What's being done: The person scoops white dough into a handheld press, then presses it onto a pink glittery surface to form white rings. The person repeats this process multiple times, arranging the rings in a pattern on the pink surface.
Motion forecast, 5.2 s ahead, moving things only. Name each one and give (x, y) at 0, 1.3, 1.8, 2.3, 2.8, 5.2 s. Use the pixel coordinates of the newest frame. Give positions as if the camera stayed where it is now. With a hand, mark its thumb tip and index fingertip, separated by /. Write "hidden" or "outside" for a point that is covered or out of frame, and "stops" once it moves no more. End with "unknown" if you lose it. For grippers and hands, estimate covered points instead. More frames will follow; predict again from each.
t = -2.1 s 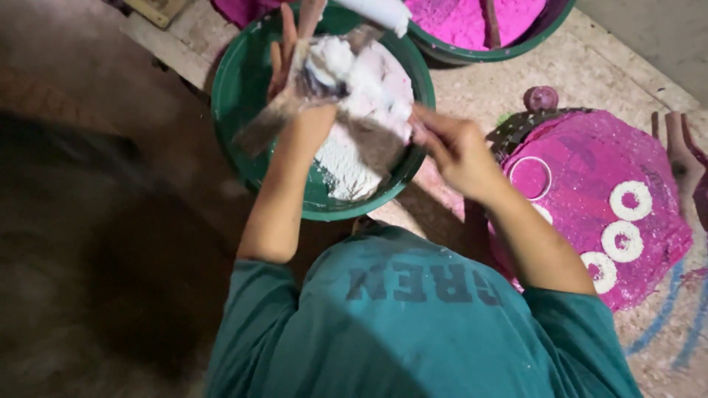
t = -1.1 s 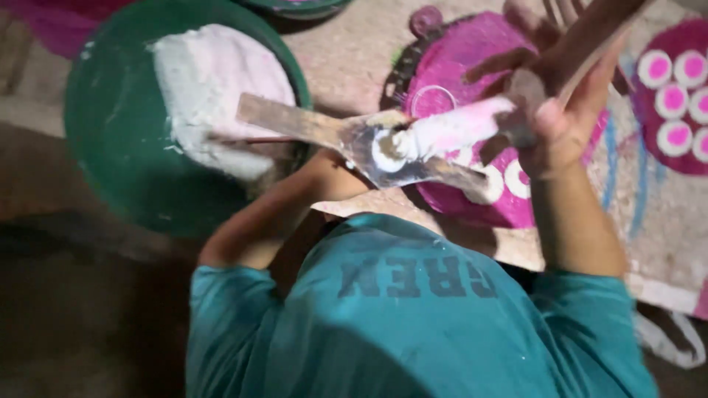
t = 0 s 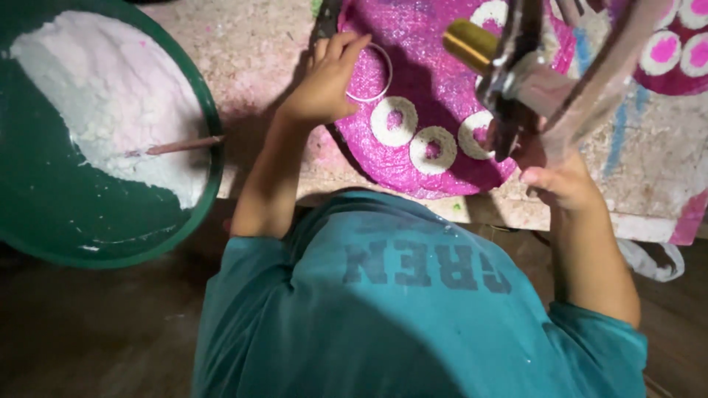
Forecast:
wooden dough press with brass nozzle: (531, 77) (402, 54) (408, 38) (433, 58) (595, 81) (504, 61)
thin white ring mold: (366, 72) hidden (378, 80) (378, 80) (386, 75) (423, 14)
right hand: (524, 180)/(516, 100) (451, 71)/(447, 119) (447, 62)/(455, 69) (482, 76)/(483, 108) (654, 140)/(577, 117) (552, 78)/(558, 103)

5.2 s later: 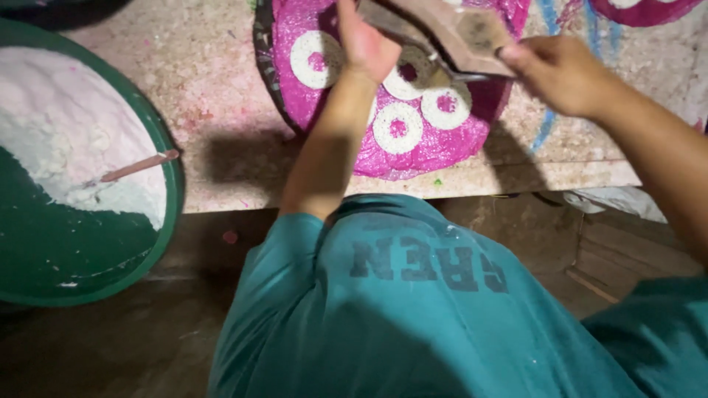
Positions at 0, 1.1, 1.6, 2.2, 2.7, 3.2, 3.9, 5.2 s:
wooden dough press with brass nozzle: (459, 39) (466, 66) (337, 306) outside outside outside (22, 253) outside
wooden-handled spatula: (133, 169) (133, 169) (133, 169) (133, 169) (18, 226) (107, 206) (4, 274) outside
left hand: outside (424, 133)/(428, 47) (335, 265)/(339, 248) outside outside outside (81, 235)/outside outside
right hand: (507, 52)/(523, 75) (503, 162)/(514, 137) (391, 334)/(381, 280) outside (48, 201)/(40, 196) (137, 187)/(124, 194) (47, 270)/(30, 260) (22, 173)/outside

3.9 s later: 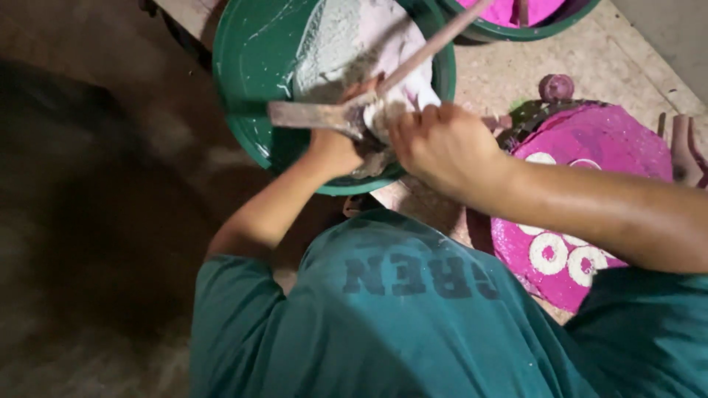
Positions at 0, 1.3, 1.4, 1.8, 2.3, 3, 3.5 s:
wooden dough press with brass nozzle: (360, 111) (364, 42) (356, 31) (360, 41) (553, 199) (620, 249) outside
wooden-handled spatula: (404, 122) (438, 65) (425, 82) (399, 144) stops
thin white ring mold: (584, 169) (584, 169) (584, 169) (584, 169) (584, 169) (584, 169) (561, 204)
left hand: (390, 135)/(382, 73) (387, 36)/outside (379, 30)/outside (372, 72)/(385, 71) (512, 211)/(531, 201) (587, 184)/(603, 174) (539, 216)/(546, 213)
right hand: (419, 142)/(418, 129) (451, 94)/(447, 60) (439, 110)/(437, 82) (463, 110)/(467, 58) (657, 247)/outside (700, 312)/(600, 285) outside/(659, 291)

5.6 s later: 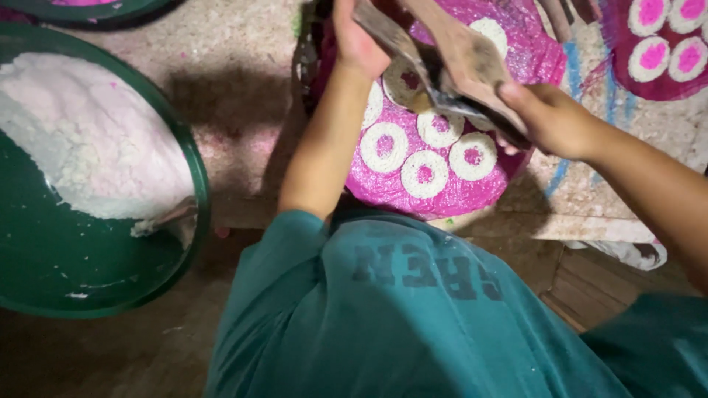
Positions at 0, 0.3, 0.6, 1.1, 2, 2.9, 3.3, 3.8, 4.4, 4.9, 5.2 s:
wooden dough press with brass nozzle: (456, 69) (573, 75) (619, 101) (629, 130) (561, 106) (374, 57) (388, 54) (361, 57) (528, 77) (560, 108) (560, 114)
thin white ring mold: (409, 81) (405, 77) (409, 69) (416, 16) (349, 78) (358, 86) (358, 86) (358, 86) (358, 85) (367, 139) (367, 140)
round tray covered with pink glittery sheet: (434, 102) (434, 102) (434, 102) (430, 88) (398, 90) stops
right hand: (510, 85)/(502, 126) (631, 125)/(560, 123) (674, 166)/(576, 145) (665, 197)/(570, 171) (604, 170)/(518, 152) (416, 66)/(439, 112) (422, 66)/(448, 94) (392, 72)/(409, 94) (576, 112)/(519, 129) (603, 161)/(536, 159) (601, 170)/(534, 166)

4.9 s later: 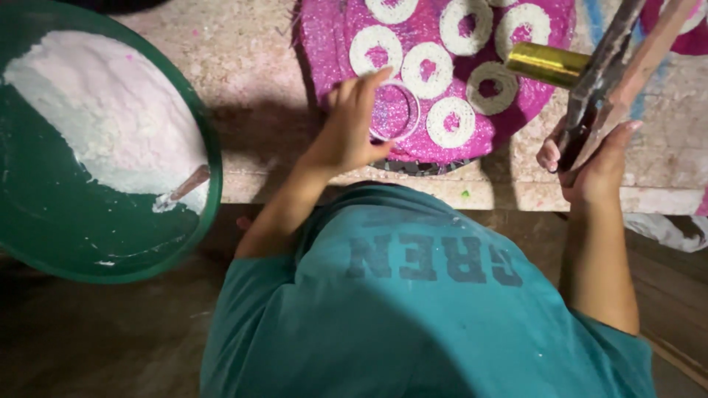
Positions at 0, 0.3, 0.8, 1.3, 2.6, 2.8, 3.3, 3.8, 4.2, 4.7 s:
wooden dough press with brass nozzle: (597, 77) (597, 84) (406, 177) (325, 278) outside outside (13, 197) (16, 200) outside outside
wooden-handled spatula: (185, 188) (185, 188) (185, 188) (185, 188) (73, 202) (94, 186) outside outside outside outside
thin white ring mold: (392, 111) (393, 111) (305, 118) stops
left hand: (395, 140)/(387, 69) (395, 142)/(393, 73) (402, 157)/(395, 106) (319, 259)/(333, 204) outside outside (39, 187)/outside (46, 191)/outside outside outside
right hand: (645, 133)/(568, 135) (643, 143)/(566, 141) (456, 217)/(472, 166) (384, 271)/(389, 228) (89, 181)/(70, 175) (121, 168)/(104, 185) (34, 170)/(11, 159) (12, 218)/outside outside (44, 136)/outside

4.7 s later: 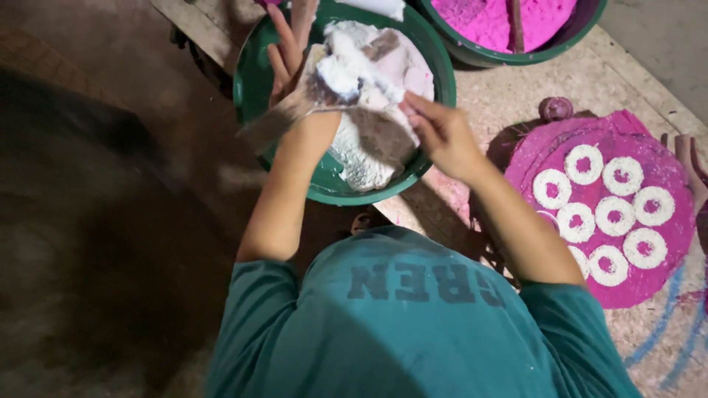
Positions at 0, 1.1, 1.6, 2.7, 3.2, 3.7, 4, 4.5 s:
wooden dough press with brass nozzle: (319, 80) (569, 250) (595, 250) (560, 225) (534, 215) (606, 239) (644, 272) (648, 297)
wooden-handled spatula: (389, 91) (396, 157) stops
left hand: (333, 63)/(317, 28) (535, 257)/(540, 233) (573, 270)/(594, 243) unknown
right hand: (415, 122)/(406, 99) (611, 306)/(674, 276) (655, 319)/(630, 273) (592, 252)/(584, 273) (563, 239)/(552, 259) (644, 262)/(617, 281) (685, 315)/(620, 292) (679, 354)/(618, 317)

